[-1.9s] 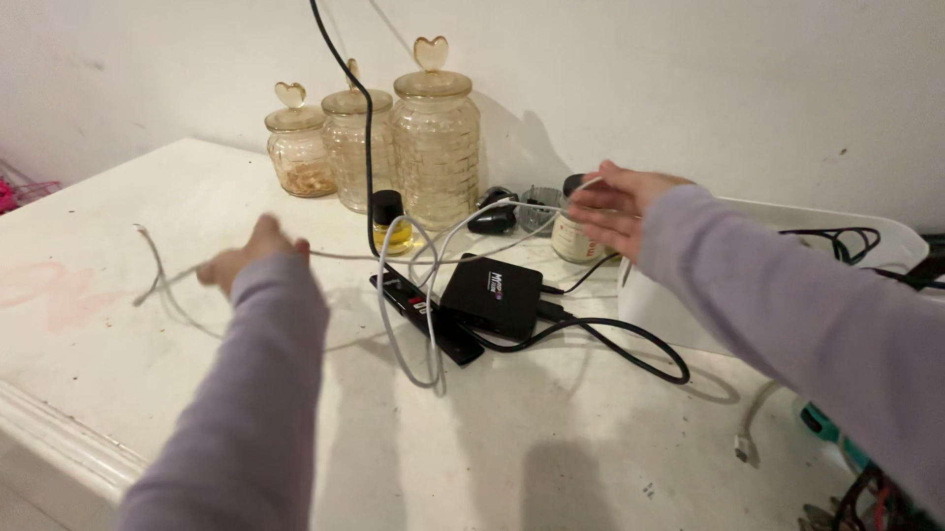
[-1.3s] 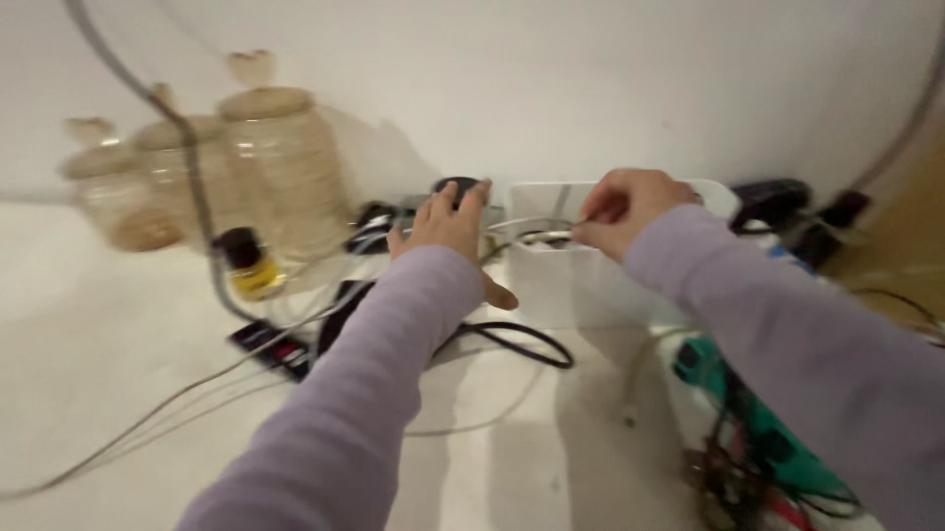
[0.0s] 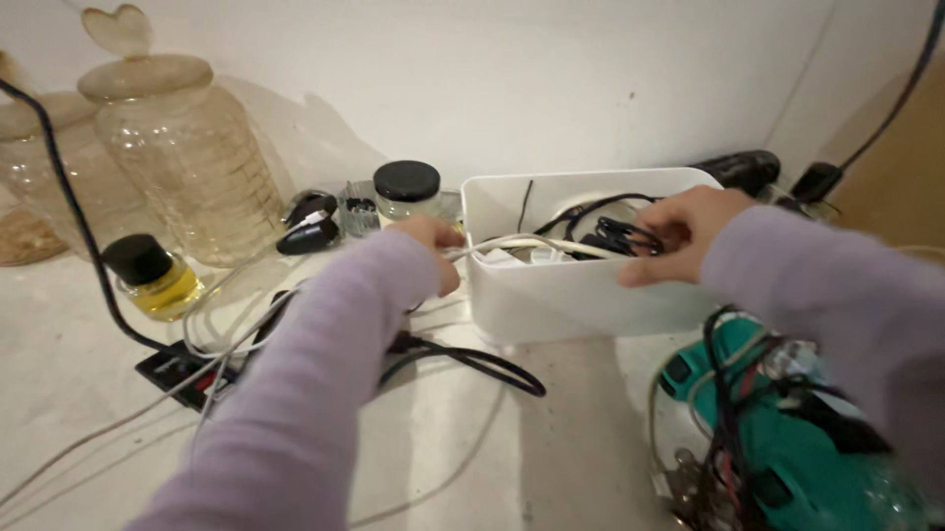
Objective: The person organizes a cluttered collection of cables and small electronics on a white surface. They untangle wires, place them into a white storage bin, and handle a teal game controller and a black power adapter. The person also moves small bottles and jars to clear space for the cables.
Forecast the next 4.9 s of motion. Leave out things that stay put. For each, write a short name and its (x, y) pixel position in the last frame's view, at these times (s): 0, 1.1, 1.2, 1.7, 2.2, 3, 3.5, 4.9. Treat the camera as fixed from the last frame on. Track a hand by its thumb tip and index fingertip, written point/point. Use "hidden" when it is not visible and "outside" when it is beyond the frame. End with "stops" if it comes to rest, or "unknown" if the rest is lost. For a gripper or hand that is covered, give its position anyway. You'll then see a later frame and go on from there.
labelled jar with black lid: (408, 196) (408, 196) (408, 196) (408, 196) (408, 196) (408, 196) (388, 214) (404, 201)
small brown bottle with gold cap: hidden (450, 221) (450, 221) (450, 221) (465, 231) (425, 183) stops
small clear glass lid: hidden (407, 134) (403, 143) (387, 187) (367, 198) (372, 180) (378, 186) (378, 186)
small white printed wrapper: hidden hidden hidden hidden hidden (462, 220) (460, 215) (310, 251)
left hand: (445, 284)/(465, 238) (378, 120)/(369, 132) (365, 101)/(355, 129) (381, 175)/(370, 167) (376, 194)/(355, 175) (378, 163)/(353, 159) (435, 221)/(377, 178) (433, 207)/(385, 170)
right hand: (617, 283)/(651, 261) (408, 109)/(412, 111) (413, 113)/(412, 118) (413, 180)/(409, 177) (477, 224)/(464, 215) (445, 174)/(436, 159) (454, 160)/(453, 157) (566, 196)/(556, 198)

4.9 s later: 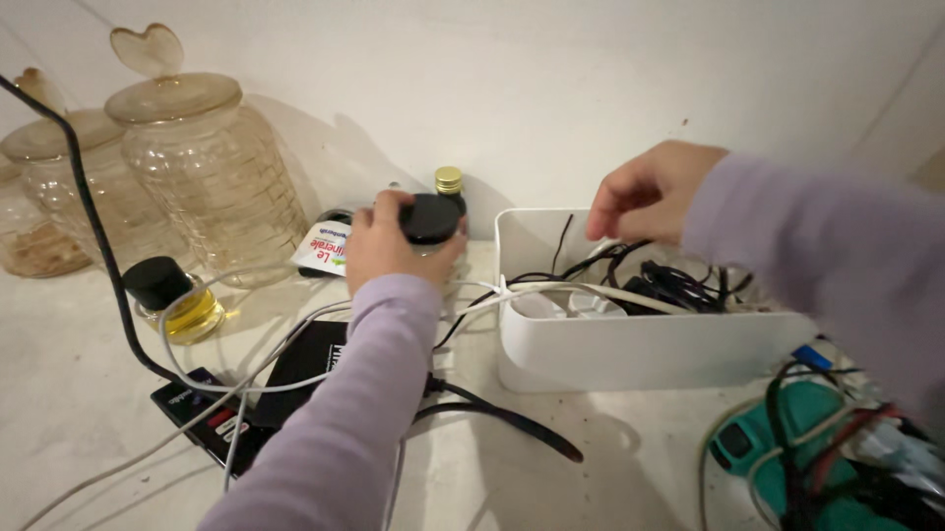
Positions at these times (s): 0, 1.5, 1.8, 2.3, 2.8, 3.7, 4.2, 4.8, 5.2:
black TV box: (313, 369) (354, 370) (355, 371) (338, 389) hidden hidden (326, 418) (326, 418) (311, 396)
black remote control: (211, 420) (211, 420) (211, 420) (211, 420) (211, 420) (211, 420) (211, 420) (211, 420) (275, 450)
light grey charging cable: (177, 369) (1, 352) outside outside outside (192, 459) (182, 475) (205, 399) outside
beige charging cable: (125, 465) (125, 465) (125, 465) (125, 465) (125, 465) outside outside (18, 506) outside
thick black HDMI cable: (502, 413) (467, 368) (451, 386) (372, 482) (342, 482) stops
labelled jar with black lid: (430, 236) (401, 259) stops
left hand: (460, 242)/(410, 202) outside outside outside outside (107, 427)/(59, 491) outside outside (214, 362)/(138, 343)
right hand: (610, 238)/(597, 238) (485, 366)/(489, 365) (475, 381)/(480, 376) (361, 431)/(359, 399) (173, 418)/(139, 355) (151, 403)/(157, 381) (243, 318)/(247, 322) (227, 359)/(251, 346) (307, 411)/(277, 342)

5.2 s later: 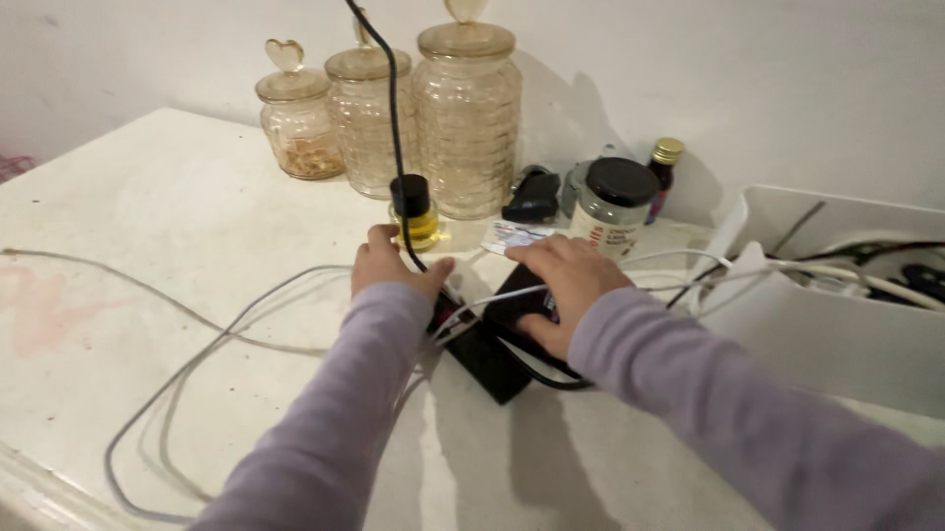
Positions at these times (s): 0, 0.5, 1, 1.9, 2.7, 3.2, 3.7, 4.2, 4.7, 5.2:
black TV box: (529, 307) (559, 307) (564, 329) stops
black remote control: (475, 347) (470, 334) (504, 381) (448, 344) stops
light grey charging cable: (281, 285) (281, 285) (281, 285) (281, 285) (543, 241) (610, 172) (676, 158) (683, 117) (587, 197) (502, 179)
beige charging cable: (222, 329) (222, 329) (222, 329) (222, 329) (222, 329) (245, 348) (233, 392) (252, 419) (626, 251) (444, 171)
thick black HDMI cable: (554, 382) (554, 382) (554, 382) (734, 322) (705, 352) (734, 361) stops
left hand: (445, 259)/(393, 229) (408, 301)/(410, 280) (530, 349)/(486, 290) (507, 284)/(472, 267) (523, 297)/(498, 288) (579, 151)/(563, 197) (625, 149)/(615, 206) (644, 106)/(660, 150) (513, 171)/(507, 183) (402, 147)/(403, 163)
right hand: (527, 318)/(514, 252) (597, 315)/(590, 287) (684, 378)/(686, 369) (786, 334)/(771, 347) (742, 371)/(752, 379) (691, 322)/(726, 239) (737, 209)/(724, 208) (705, 309)/(718, 275) (794, 261)/(802, 279) (654, 229)/(674, 219)

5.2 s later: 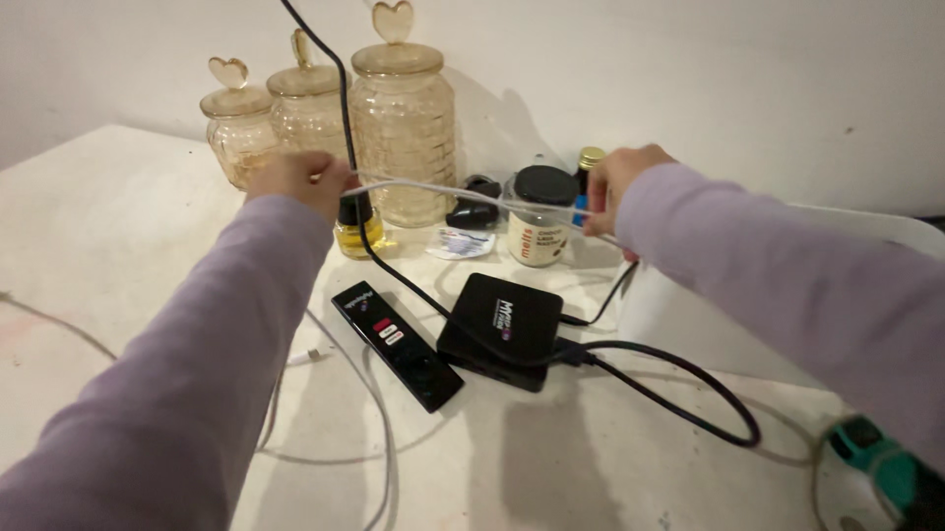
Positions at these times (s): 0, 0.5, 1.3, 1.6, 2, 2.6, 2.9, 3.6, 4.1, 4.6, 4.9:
black TV box: (502, 327) (502, 327) (502, 327) (502, 327) (502, 327) (502, 327) (502, 327) (489, 267) (494, 250) (511, 286) (528, 283)
light grey charging cable: (443, 189) (469, 170) (476, 167) (461, 174) (462, 215) (322, 227) stops
beige charging cable: (384, 183) (549, 191) (579, 196) (594, 203) (614, 226) (385, 345) stops
thick black HDMI cable: (650, 350) (598, 328) (619, 265) (622, 251) (629, 253) (757, 296) (766, 308) (697, 265) (672, 222) (663, 260) (662, 261)
left hand: (346, 160)/(350, 175) (357, 122)/(353, 158) (348, 111)/(353, 148) (345, 135)/(350, 166) (363, 214)/(355, 221) (690, 331)/(656, 266) (661, 365)/(638, 301) (671, 302)/(643, 307) (639, 256)/(636, 239) (529, 254)/(446, 185) (522, 267)/(488, 215)
right hand: (583, 232)/(600, 222) (592, 316)/(601, 314) (693, 242)/(704, 250) (712, 252)/(734, 255) (723, 269)/(743, 271) (817, 273)/(769, 262) (803, 364)/(757, 336) (714, 281)/(711, 274) (712, 191)/(741, 222) (715, 249)/(699, 239) (708, 255)/(689, 245)

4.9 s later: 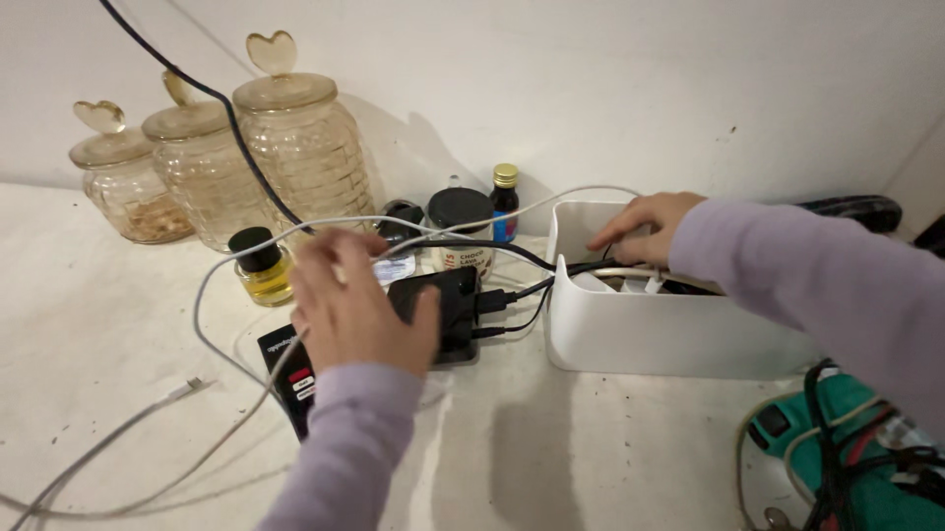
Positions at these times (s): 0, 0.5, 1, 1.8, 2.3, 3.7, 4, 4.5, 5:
black TV box: (440, 313) (430, 308) (443, 336) (449, 344) (447, 342) stops
thick black HDMI cable: (576, 268) (529, 287) (552, 261) (567, 261) (549, 273) (476, 209) (477, 203) (481, 260) (476, 251)
white storage bin: (679, 310) (679, 310) (679, 310) (679, 310) (679, 310) (679, 310) (679, 310) (657, 268) (656, 263)
left hand: (426, 300)/(377, 252) (431, 346)/(421, 285) (437, 300)/(415, 306) (435, 277)/(420, 291) (427, 275)/(408, 286) (401, 209)/(412, 216) (395, 197)/(413, 201) (392, 223)/(404, 232) (391, 224)/(409, 241)
right hand: (615, 258)/(598, 249) (570, 267)/(557, 265) (570, 277)/(581, 262) (605, 249)/(592, 245) (568, 262)/(561, 247) (538, 238)/(539, 211) (519, 234)/(525, 202) (509, 270)/(521, 248) (518, 297)/(525, 247)

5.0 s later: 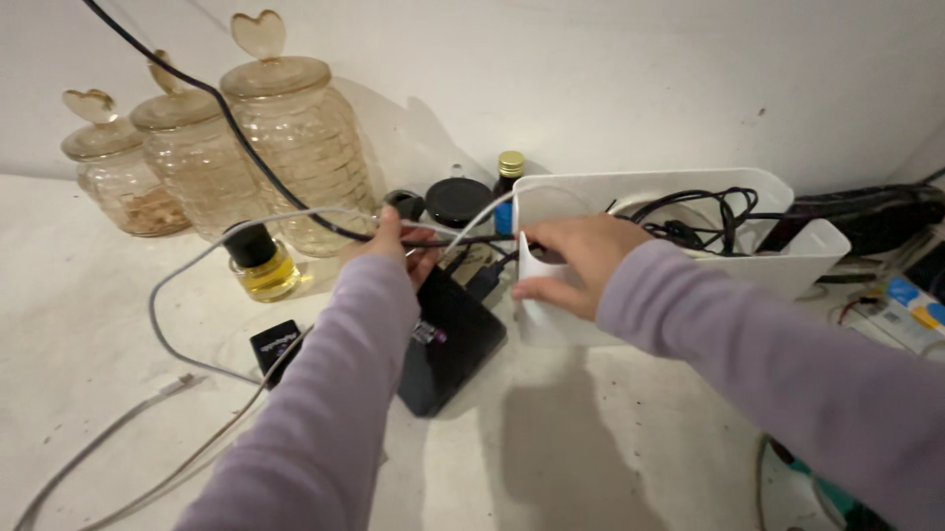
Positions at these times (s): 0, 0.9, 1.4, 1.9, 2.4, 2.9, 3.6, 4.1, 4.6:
thick black HDMI cable: (480, 240) (376, 222) stops
white storage bin: (672, 258) (656, 263) (701, 249) (700, 273) stops
bundled thin black cable: (694, 224) (694, 224) (694, 224) (694, 224) (694, 224) (769, 213) (642, 100) (684, 111) (690, 114)
tangled pile of assorted cables: (877, 482) (877, 482) (877, 482) (877, 482) outside (891, 471) stops
left hand: (393, 210)/(412, 228) (640, 195)/(638, 192) (669, 185)/(666, 187) (886, 298)/(888, 292) outside/(888, 422) (794, 228)/(758, 214) (648, 86)/(633, 98) (684, 94)/(666, 84) (740, 127)/(688, 116)
right hand: (521, 292)/(531, 237) (719, 229)/(708, 211) (792, 251)/(789, 196) outside outside (905, 282)/(911, 255) (744, 179)/(726, 144) (785, 116)/(770, 128) (703, 167)/(692, 163)

